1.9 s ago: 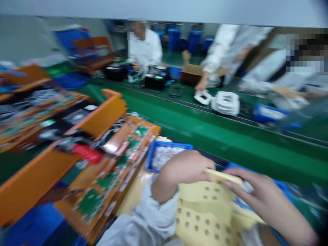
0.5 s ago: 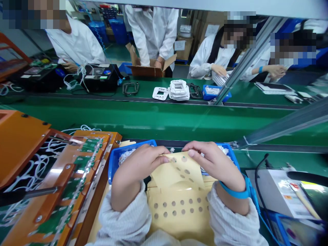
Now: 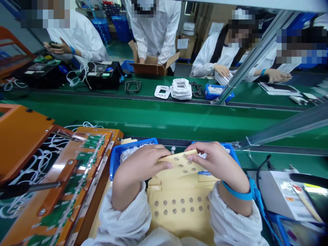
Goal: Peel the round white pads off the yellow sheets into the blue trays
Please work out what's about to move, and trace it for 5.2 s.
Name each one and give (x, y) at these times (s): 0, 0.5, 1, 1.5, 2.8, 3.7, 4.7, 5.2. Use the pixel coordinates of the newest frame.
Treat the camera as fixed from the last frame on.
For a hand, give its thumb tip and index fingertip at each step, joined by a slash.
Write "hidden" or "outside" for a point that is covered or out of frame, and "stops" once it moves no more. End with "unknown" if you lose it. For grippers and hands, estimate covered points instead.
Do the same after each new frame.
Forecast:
left hand: (173, 163)/(172, 161) (170, 162)/(174, 158) (170, 160)/(173, 158) (170, 155)/(172, 158) (174, 154)/(173, 157) (173, 155)/(171, 158) (176, 162)/(173, 169) (175, 162)/(173, 168)
right hand: (188, 154)/(185, 154) (186, 155)/(187, 159) (187, 154)/(187, 158) (189, 152)/(187, 153) (180, 150)/(179, 152) (180, 151)/(180, 152) (184, 155)/(186, 159) (186, 156)/(186, 162)

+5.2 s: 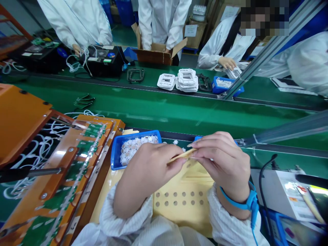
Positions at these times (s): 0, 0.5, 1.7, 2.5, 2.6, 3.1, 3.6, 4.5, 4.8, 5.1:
yellow backing sheet with a few round pads: hidden (195, 161) (209, 190) (215, 189) stops
small round adhesive pad: (191, 149) (254, 140) (275, 143) (278, 145) (275, 146) (267, 148) (264, 147) (249, 146) (236, 148) (230, 147)
small white round plastic part: hidden hidden hidden hidden hidden hidden hidden (206, 140) (197, 135) (194, 137)
left hand: (179, 157)/(177, 163) (162, 140)/(166, 143) (196, 173)/(198, 168) (212, 177)/(207, 162) (217, 172)/(210, 158) (218, 172)/(208, 167) (212, 165)/(208, 165) (206, 141)/(207, 143) (201, 135)/(198, 132) (197, 135)/(195, 132)
right hand: (193, 151)/(192, 157) (263, 155)/(263, 158) (288, 148)/(277, 149) (290, 149)/(280, 149) (288, 150)/(279, 150) (272, 147)/(269, 149) (266, 146)/(264, 147) (252, 146)/(247, 150) (234, 146)/(232, 151) (227, 147)/(226, 150)

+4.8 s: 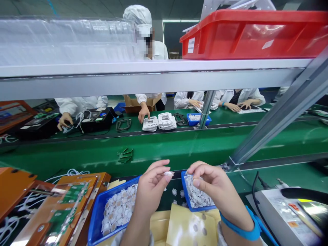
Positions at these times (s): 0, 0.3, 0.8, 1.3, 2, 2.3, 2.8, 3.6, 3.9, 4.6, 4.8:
small round adhesive pad: (193, 180) (190, 180) (180, 185) (178, 181) (177, 182) stops
small white round plastic part: (169, 174) (165, 177) (174, 182) (172, 180) (174, 182) stops
left hand: (171, 173)/(170, 170) (166, 175)/(166, 172) (176, 184)/(179, 175) (177, 183)/(175, 176) (179, 186)/(179, 176) (179, 187)/(179, 177) (180, 188)/(180, 178) (179, 186)/(180, 177) stops
right hand: (189, 179)/(192, 183) (186, 181)/(189, 184) (178, 182)/(181, 186) (178, 179)/(181, 184) (177, 179)/(179, 185) (177, 179)/(179, 185) (176, 179)/(179, 185) (176, 179)/(178, 183) (176, 177)/(178, 182) stops

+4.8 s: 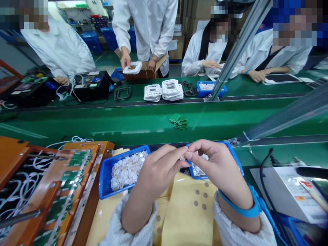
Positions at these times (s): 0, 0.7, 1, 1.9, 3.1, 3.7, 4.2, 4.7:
right hand: (183, 150)/(184, 155) (184, 151)/(184, 156) (184, 151)/(185, 154) (186, 160)/(187, 171) (201, 149)/(200, 157) (211, 154)/(209, 161) (217, 156)/(214, 163) (210, 155)/(207, 162)

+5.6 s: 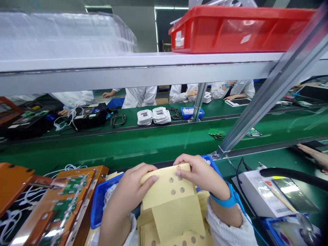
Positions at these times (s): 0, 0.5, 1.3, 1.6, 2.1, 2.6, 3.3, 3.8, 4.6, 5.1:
yellow backing sheet with a few round pads: (172, 198) (167, 192) (164, 195) (163, 195) (161, 195) (154, 185) (176, 222) (179, 225) stops
small round adhesive pad: (178, 168) (178, 168) (178, 168) (173, 172) (172, 171) (201, 150) (203, 150) (198, 152) stops
left hand: (155, 174)/(157, 174) (156, 178)/(160, 173) (159, 173)/(159, 183) (159, 174)/(160, 181) (159, 173)/(159, 181) (137, 169)/(143, 167) (180, 197)/(182, 199) (186, 198)/(183, 200) (191, 194)/(187, 185) (197, 192)/(189, 185)
right hand: (177, 172)/(174, 170) (169, 174)/(167, 169) (164, 169)/(165, 174) (165, 170)/(162, 167) (165, 168)/(164, 172) (195, 153)/(196, 157) (199, 150)/(200, 152) (193, 153)/(194, 155) (193, 153)/(194, 155) (191, 153)/(191, 155)

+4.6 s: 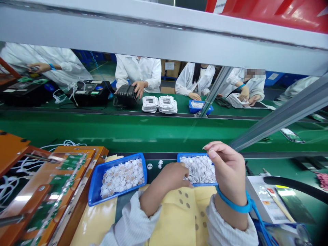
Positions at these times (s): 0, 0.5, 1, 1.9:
small round adhesive pad: (206, 150) (202, 149) (199, 150) (198, 150)
left hand: (190, 188)/(187, 179) (197, 186)/(188, 179) (197, 182)/(190, 176) (193, 178)/(187, 178)
right hand: (208, 150)/(209, 153) (205, 150)/(205, 152) (202, 151)/(202, 153) (200, 151)/(200, 153)

